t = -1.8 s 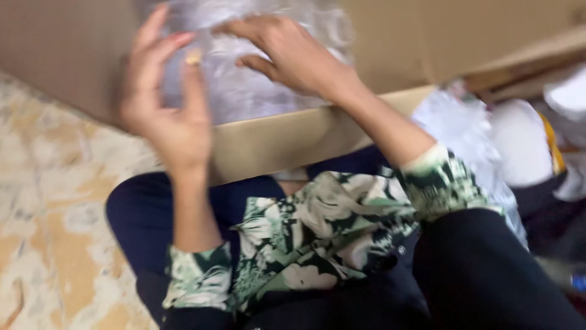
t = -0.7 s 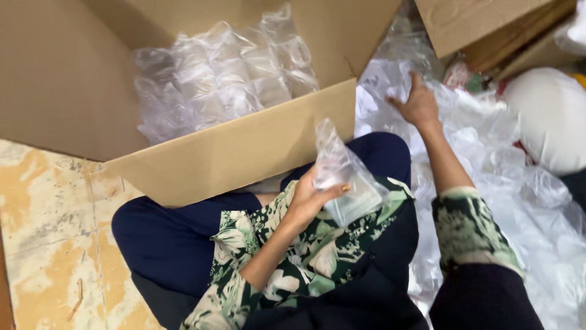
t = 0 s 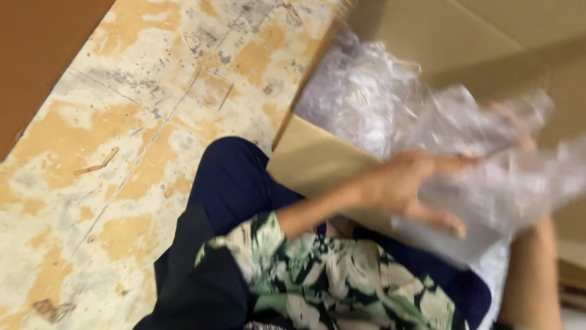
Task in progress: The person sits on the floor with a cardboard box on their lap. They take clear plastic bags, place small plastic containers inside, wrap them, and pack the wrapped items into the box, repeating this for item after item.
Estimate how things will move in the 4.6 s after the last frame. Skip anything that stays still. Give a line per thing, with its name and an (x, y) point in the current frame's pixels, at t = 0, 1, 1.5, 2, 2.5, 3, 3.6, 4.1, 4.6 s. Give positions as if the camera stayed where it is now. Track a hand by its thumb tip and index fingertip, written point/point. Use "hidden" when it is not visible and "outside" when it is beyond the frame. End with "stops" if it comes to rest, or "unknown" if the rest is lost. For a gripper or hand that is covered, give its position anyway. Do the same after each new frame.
bagged clear plastic container: (481, 197) (448, 37) hidden hidden hidden hidden hidden hidden hidden
bagged clear plastic container: hidden hidden hidden hidden hidden outside outside (460, 199) (408, 49)
bagged clear plastic container: hidden hidden hidden hidden hidden outside outside (519, 329) hidden
left hand: (454, 233)/(482, 180) (411, 117)/(391, 76) (407, 126)/(405, 121) (384, 116)/(384, 109) (358, 132)/(362, 134) outside outside (414, 197)/(403, 137) (388, 94)/(362, 46)
right hand: (467, 158)/(492, 123) (433, 46)/(437, 21) (352, 62)/(353, 49) (354, 90)/(343, 72) outside outside outside outside/(564, 329) (358, 147)/(362, 142)

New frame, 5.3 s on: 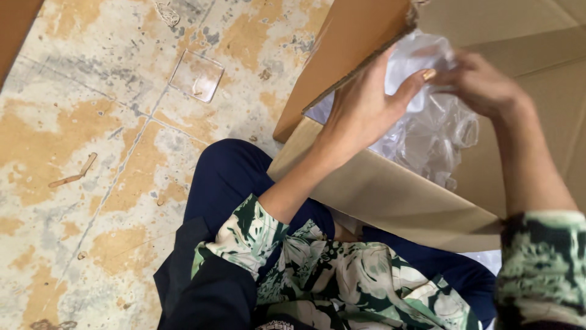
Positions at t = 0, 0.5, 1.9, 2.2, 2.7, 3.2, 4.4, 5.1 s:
bagged clear plastic container: (417, 66) (386, 116) hidden hidden hidden hidden hidden hidden
bagged clear plastic container: hidden hidden (479, 275) (414, 75) (453, 15) (461, 19) hidden hidden
bagged clear plastic container: hidden hidden (477, 316) (532, 301) hidden hidden hidden hidden
left hand: (424, 75)/(399, 30) (393, 77)/(397, 55) (457, 291)/(467, 233) (423, 88)/(399, 35) (420, 76)/(411, 20) (428, 61)/(397, 24) (443, 263)/(454, 254) outside
right hand: (431, 77)/(418, 58) (378, 108)/(397, 65) outside/(486, 322) outside/(570, 311) (403, 50)/(416, 35) (453, 70)/(453, 8) (508, 282)/(513, 267) (409, 294)/(431, 278)

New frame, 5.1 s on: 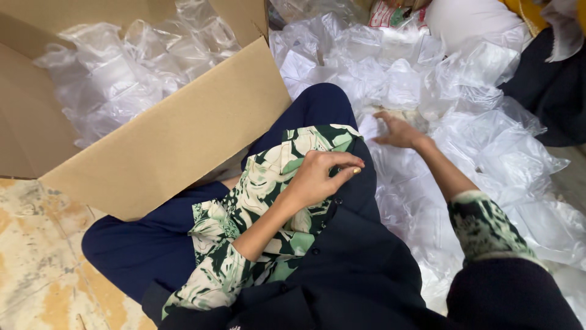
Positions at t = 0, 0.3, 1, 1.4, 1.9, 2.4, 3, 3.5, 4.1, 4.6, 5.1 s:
bagged clear plastic container: (371, 128) (366, 139) (320, 124) (192, 121) (222, 110) (138, 61) hidden hidden hidden hidden hidden
bagged clear plastic container: hidden hidden hidden (394, 90) (198, 55) hidden hidden hidden hidden hidden hidden
bagged clear plastic container: hidden hidden hidden hidden hidden hidden hidden hidden hidden (398, 122) (268, 43)
left hand: (354, 169)/(362, 162) (353, 164)/(358, 157) (319, 132)/(298, 100) (200, 135)/(163, 107) (231, 133)/(197, 111) (164, 93)/(100, 74) (168, 46)/(136, 35) (152, 81)/(149, 77) (322, 120)/(326, 112) (375, 136)/(400, 99) (266, 77)/(218, 37)
right hand: (372, 142)/(373, 114) (357, 140)/(366, 130) (369, 151)/(360, 134) (388, 122)/(407, 95) (194, 59)/(191, 44) (194, 79)/(185, 61) (189, 68)/(195, 69) (289, 26)/(284, 27) (390, 123)/(389, 73) (407, 104)/(402, 102) (423, 70)/(443, 40)

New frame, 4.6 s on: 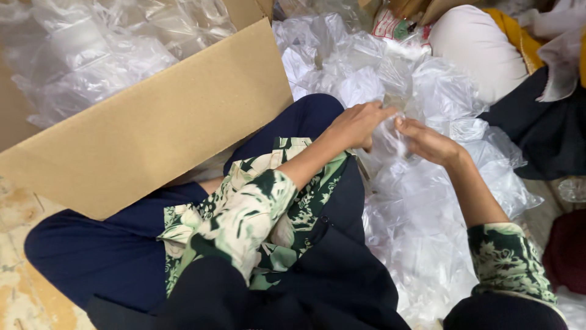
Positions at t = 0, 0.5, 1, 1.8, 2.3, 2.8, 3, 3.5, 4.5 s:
bagged clear plastic container: (389, 138) (268, 42) outside hidden hidden hidden hidden hidden hidden
bagged clear plastic container: hidden (419, 74) outside outside (166, 8) hidden hidden hidden hidden
bagged clear plastic container: hidden hidden hidden hidden hidden hidden (404, 140) (398, 142) (75, 18)
left hand: (366, 149)/(394, 115) (261, 78)/(211, 27) (1, 28)/outside (69, 30)/(13, 21) (102, 50)/(73, 37) (133, 95)/(119, 89) (266, 129)/(267, 122) (393, 172)/(389, 113) (95, 36)/(22, 24)
right hand: (400, 120)/(394, 115) (420, 88)/(443, 60) outside outside outside (309, 93)/(310, 79) (392, 175)/(392, 140) (392, 158)/(404, 126) (209, 15)/outside

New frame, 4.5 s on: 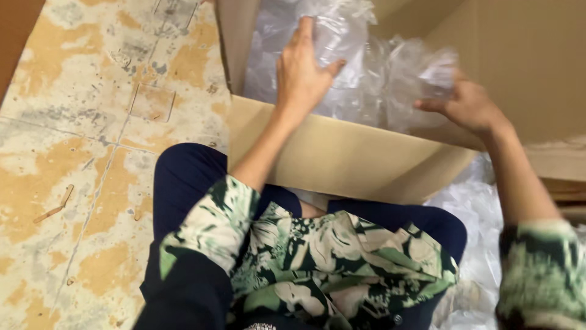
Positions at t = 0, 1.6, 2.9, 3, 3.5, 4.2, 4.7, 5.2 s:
red tape roll: hidden hidden (399, 53) (393, 51) (441, 58) (448, 266) stops
bagged clear plastic container: hidden hidden (349, 265) (350, 263) (355, 271) (404, 297) (387, 319) (348, 22)
left hand: (340, 61)/(310, 22) (320, 86)/(318, 87) (411, 59)/(408, 46) (406, 62)/(399, 53) (447, 68)/(437, 70) (449, 303)/(467, 291) (388, 322)/(410, 281) (352, 27)/outside
right hand: (418, 105)/(428, 80) (461, 256)/(471, 234) (373, 281)/(387, 252) (365, 275)/(372, 255) (369, 287)/(379, 257) (419, 312)/(435, 296) (425, 297)/(461, 297) (512, 279)/(553, 251)

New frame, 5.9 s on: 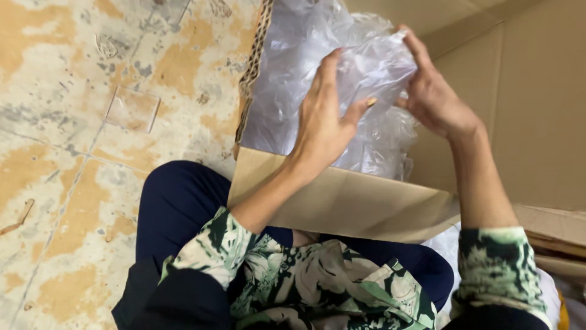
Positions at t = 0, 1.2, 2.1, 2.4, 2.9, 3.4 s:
bagged clear plastic container: hidden hidden outside outside outside (356, 124)
bagged clear plastic container: hidden hidden hidden hidden outside (436, 147)
left hand: (365, 102)/(336, 49) (347, 189)/(342, 180) outside outside outside (367, 111)/(338, 76)
right hand: (406, 84)/(408, 42) outside/(478, 317) outside outside outside/(457, 320) (438, 158)/(460, 121)

